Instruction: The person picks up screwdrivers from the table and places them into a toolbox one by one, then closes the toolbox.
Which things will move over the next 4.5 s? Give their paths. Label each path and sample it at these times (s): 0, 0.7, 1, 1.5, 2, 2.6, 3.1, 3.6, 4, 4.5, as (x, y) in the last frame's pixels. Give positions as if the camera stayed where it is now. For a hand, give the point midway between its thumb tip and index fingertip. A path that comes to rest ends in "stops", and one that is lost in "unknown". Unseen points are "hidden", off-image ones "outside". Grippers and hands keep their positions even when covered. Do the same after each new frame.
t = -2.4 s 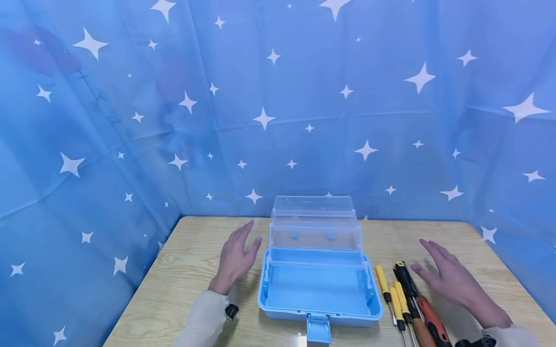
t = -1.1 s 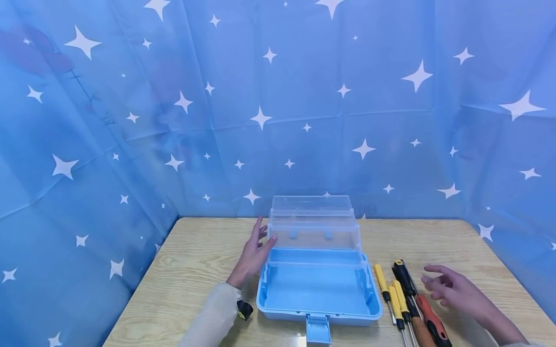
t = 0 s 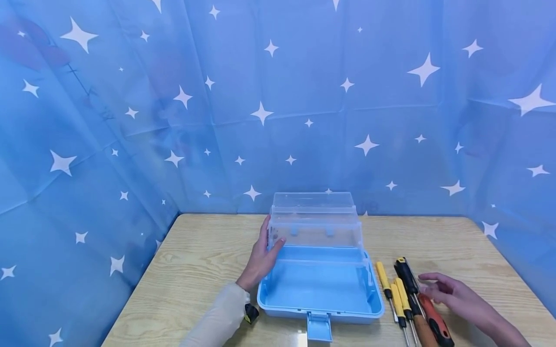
red and black handled screwdriver: (424, 300) (424, 300) (424, 300) (426, 299) (428, 295) (431, 291) (432, 288) (433, 281) (433, 272) (426, 258)
right hand: (431, 284) (430, 291) (429, 291) (428, 289) (430, 284) (432, 279) (434, 276) (436, 272) (436, 262) (430, 248)

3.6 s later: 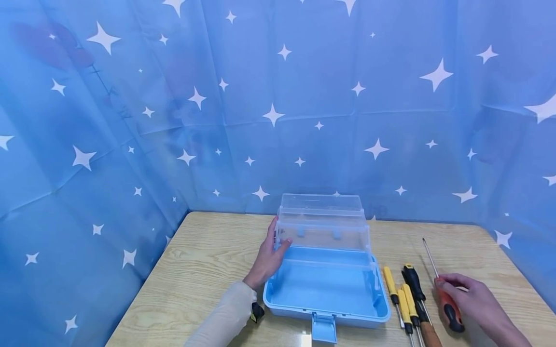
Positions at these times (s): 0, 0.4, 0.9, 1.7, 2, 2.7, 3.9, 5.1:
red and black handled screwdriver: (441, 288) (442, 279) (435, 264) (415, 251) (407, 247) (388, 244) (358, 253) (332, 280)
right hand: (445, 279) (446, 268) (439, 254) (417, 243) (410, 239) (391, 238) (360, 252) (333, 281)

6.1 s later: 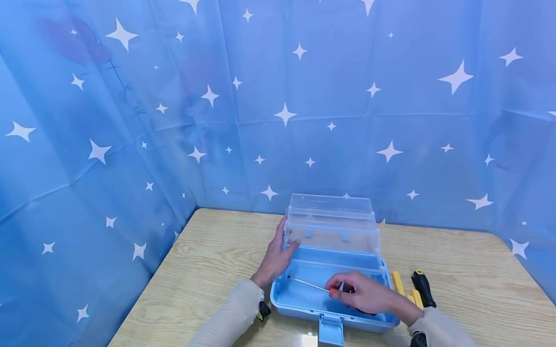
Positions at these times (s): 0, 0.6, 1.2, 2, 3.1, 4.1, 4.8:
red and black handled screwdriver: (334, 293) (334, 296) (335, 297) (335, 300) (333, 308) stops
right hand: (336, 294) (336, 297) (335, 298) (336, 301) (336, 298) (339, 293) (350, 287)

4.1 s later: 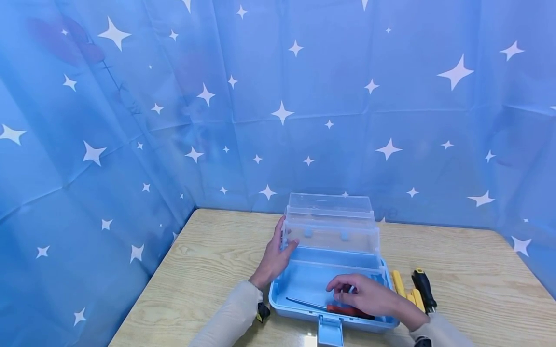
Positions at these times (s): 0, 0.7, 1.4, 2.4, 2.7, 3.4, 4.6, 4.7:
right hand: (338, 293) (349, 288) (372, 274) (414, 262) (425, 261) (437, 265) (440, 272) (441, 273)

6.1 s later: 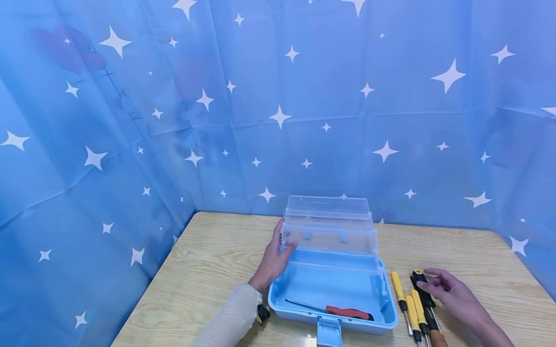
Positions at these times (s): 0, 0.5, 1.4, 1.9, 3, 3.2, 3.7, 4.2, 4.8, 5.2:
black handled screwdriver with yellow cap: (427, 298) (426, 297) (430, 297) (431, 295) (433, 292) (434, 291) (436, 286) (436, 282) (433, 278) (430, 273)
right hand: (429, 275) (428, 276) (430, 274) (430, 272) (434, 268) (434, 266) (438, 261) (435, 258) (430, 254) (427, 250)

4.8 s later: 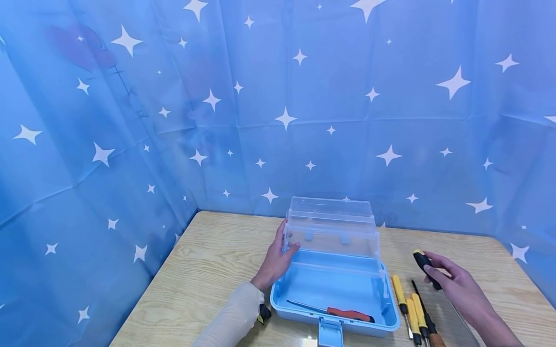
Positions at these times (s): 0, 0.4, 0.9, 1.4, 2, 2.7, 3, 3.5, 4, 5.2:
black handled screwdriver with yellow cap: (435, 281) (432, 276) (428, 273) (423, 270) (410, 269) (378, 273) (361, 278) (342, 284) (333, 294) (331, 296)
right hand: (432, 257) (429, 254) (423, 250) (419, 247) (405, 248) (372, 259) (355, 267) (335, 277) (322, 286) (319, 291)

